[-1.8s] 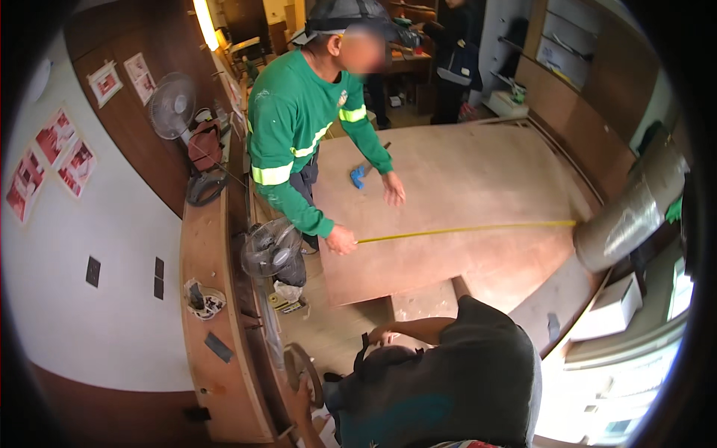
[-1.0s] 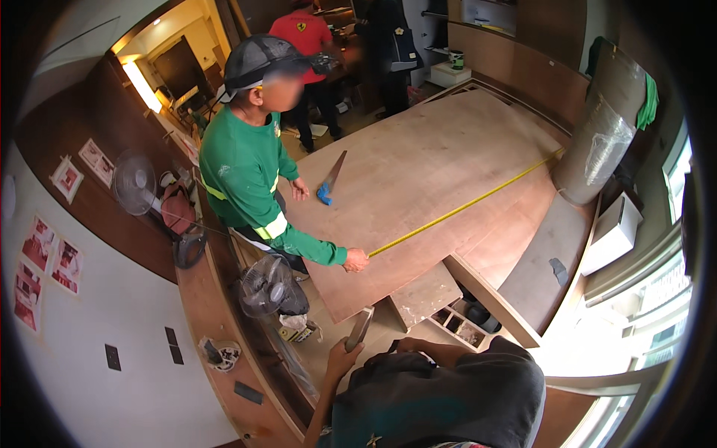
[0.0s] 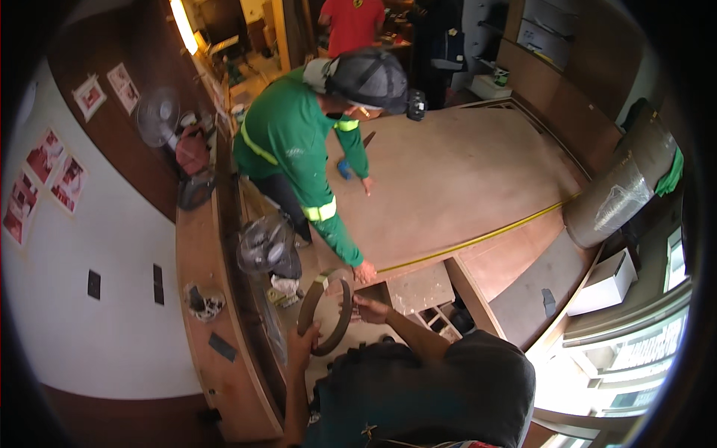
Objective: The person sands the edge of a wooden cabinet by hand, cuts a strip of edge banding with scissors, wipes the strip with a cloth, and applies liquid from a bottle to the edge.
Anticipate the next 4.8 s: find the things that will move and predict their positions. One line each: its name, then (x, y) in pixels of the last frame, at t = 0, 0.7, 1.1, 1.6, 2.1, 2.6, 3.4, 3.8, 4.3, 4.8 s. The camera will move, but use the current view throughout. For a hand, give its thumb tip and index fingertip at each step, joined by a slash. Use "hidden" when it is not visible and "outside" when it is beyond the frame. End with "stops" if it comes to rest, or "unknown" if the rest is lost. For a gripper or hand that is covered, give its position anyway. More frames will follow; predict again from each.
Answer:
roll of brown edge banding: (325, 316) (260, 327) (234, 341) (226, 343) (205, 354) (210, 351) (213, 326) (210, 336) (199, 341) (197, 342)
left hand: (316, 322)/(316, 335) (239, 348)/(242, 351) (219, 362)/(221, 361) (193, 356)/(203, 349) (217, 366)/(213, 364) (218, 368)/(215, 365) (228, 341)/(224, 338) (223, 350)/(219, 349) (216, 356)/(211, 353) (215, 359)/(212, 357)
right hand: (357, 296)/(345, 301) (289, 292)/(288, 288) (258, 303)/(256, 303) (249, 315)/(246, 318) (208, 330)/(206, 321) (191, 343)/(188, 336) (199, 276)/(199, 271) (223, 79)/(230, 78) (204, 82)/(208, 85) (169, 109)/(179, 91)

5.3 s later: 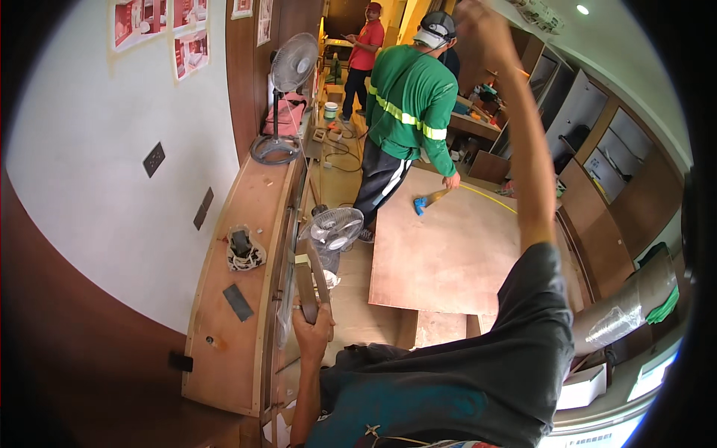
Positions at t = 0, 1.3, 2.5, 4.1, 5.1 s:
roll of brown edge banding: (311, 282) (291, 271) (296, 251) (301, 250) (300, 279)
left hand: (321, 306)/(313, 305) (313, 294)/(304, 294) (311, 267)/(304, 271) (306, 270)/(298, 264) (301, 289)/(296, 287)
right hand: (454, 17)/(450, 13) (288, 250)/(289, 255) (300, 234)/(295, 234) (305, 231)/(308, 224) (290, 244)/(284, 246)

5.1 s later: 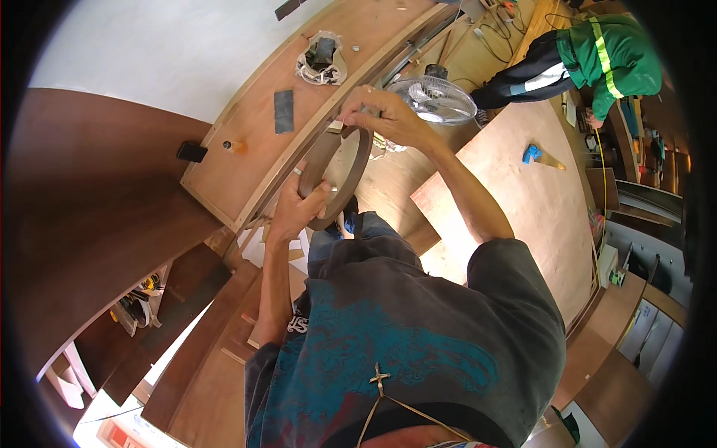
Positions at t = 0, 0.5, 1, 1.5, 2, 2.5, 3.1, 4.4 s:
roll of brown edge banding: (335, 174) (355, 162) (335, 175) (309, 188) (325, 183) (308, 197) (294, 239) (223, 233)
left hand: (328, 186)/(325, 175) (347, 189)/(344, 179) (330, 203)/(326, 194) (312, 208)/(308, 204) (316, 209)/(313, 205) (302, 217)/(298, 212) (288, 265)/(284, 256) (198, 247)/(209, 244)
right hand: (351, 122)/(342, 118) (356, 120)/(356, 122) (340, 97)/(329, 92) (317, 163)/(305, 160) (325, 106)/(323, 117) (312, 161)/(303, 156) (297, 214)/(292, 210) (403, 157)/(399, 164)

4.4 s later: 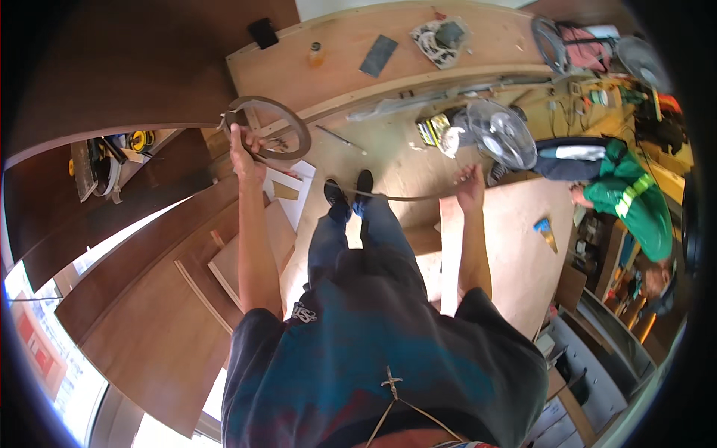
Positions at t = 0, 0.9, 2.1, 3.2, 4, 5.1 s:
roll of brown edge banding: (267, 129) (265, 89) (267, 97) stops
brown edge banding strip: (398, 198) (376, 95) (378, 151) (353, 153) (349, 116) (304, 146)
left hand: (230, 127)/(244, 131) (263, 90)/(269, 93) (288, 109)/(275, 103) (294, 144)/(290, 136) (278, 155)/(274, 149) (283, 155)/(287, 148)
right hand: (480, 165)/(473, 168) (506, 152)/(499, 150) (438, 215)/(436, 203) (448, 152)/(445, 147) (412, 86)/(411, 84) (327, 97)/(327, 96)

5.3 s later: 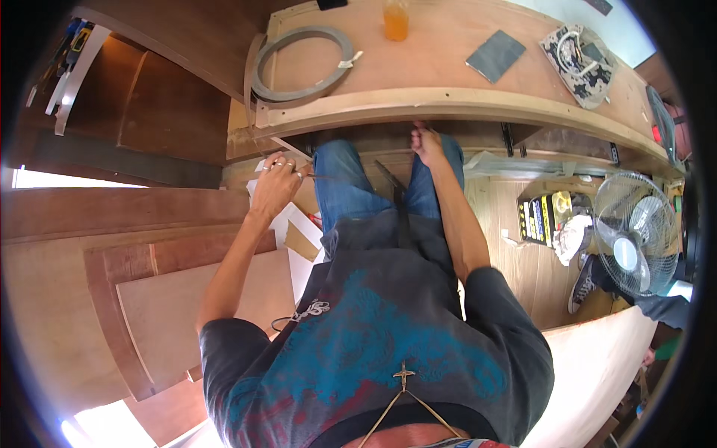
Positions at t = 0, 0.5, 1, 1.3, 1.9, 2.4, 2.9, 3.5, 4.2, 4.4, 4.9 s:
brown edge banding strip: (356, 166) (380, 149) (399, 183) (400, 151) (399, 127) (385, 126) (379, 129) (389, 128) (394, 118) (409, 119) (396, 120)
left hand: (292, 175)/(303, 167) (219, 137)/(217, 129) (278, 203)/(274, 204) (265, 175)/(265, 178) (249, 156)/(243, 153) (242, 159)/(236, 150) (256, 151)/(249, 146) (263, 150)/(253, 153) (262, 147)/(263, 143) (254, 146)/(261, 142) (260, 147)/(263, 142)
right hand: (416, 126)/(413, 123) (496, 158)/(492, 155) (520, 150)/(512, 144) (514, 129)/(507, 127) (524, 119)/(519, 119) (525, 122)/(519, 117) (535, 124)/(528, 118) (538, 125)/(531, 118) (527, 122)/(521, 118) stops

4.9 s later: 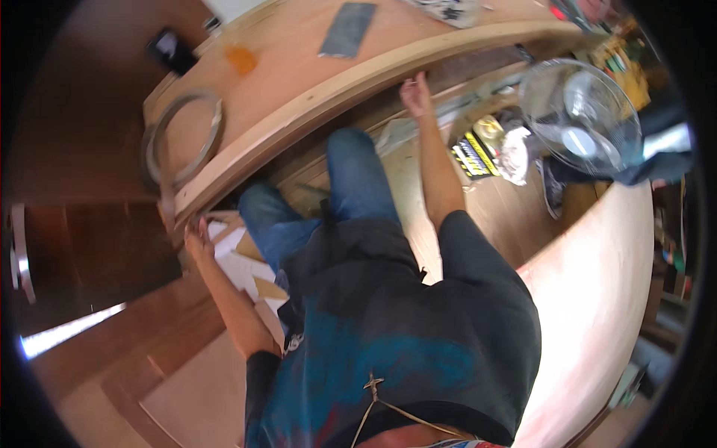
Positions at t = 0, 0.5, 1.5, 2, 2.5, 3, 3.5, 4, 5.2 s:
brown edge banding strip: (294, 137) (287, 147) (308, 141) (311, 185) (318, 179) (302, 200) (263, 219) (259, 215) (266, 222)
patterned cloth tool bag: (446, 11) (446, 11) (446, 11) (446, 11) outside outside outside outside (453, 22)
left hand: (192, 218)/(192, 212) (198, 213)/(194, 217) (196, 225)/(189, 222) (213, 244)/(205, 243) (215, 243)/(214, 243) (225, 245)/(224, 246) (225, 238)/(224, 236) (224, 242)/(223, 240) (236, 242)/(233, 240)
right hand: (424, 73)/(421, 73) (433, 72)/(425, 69) (421, 84)/(417, 82) (472, 2)/outside (443, 39)/(438, 33) (439, 70)/(438, 43) outside outside (386, 25)/(382, 23)

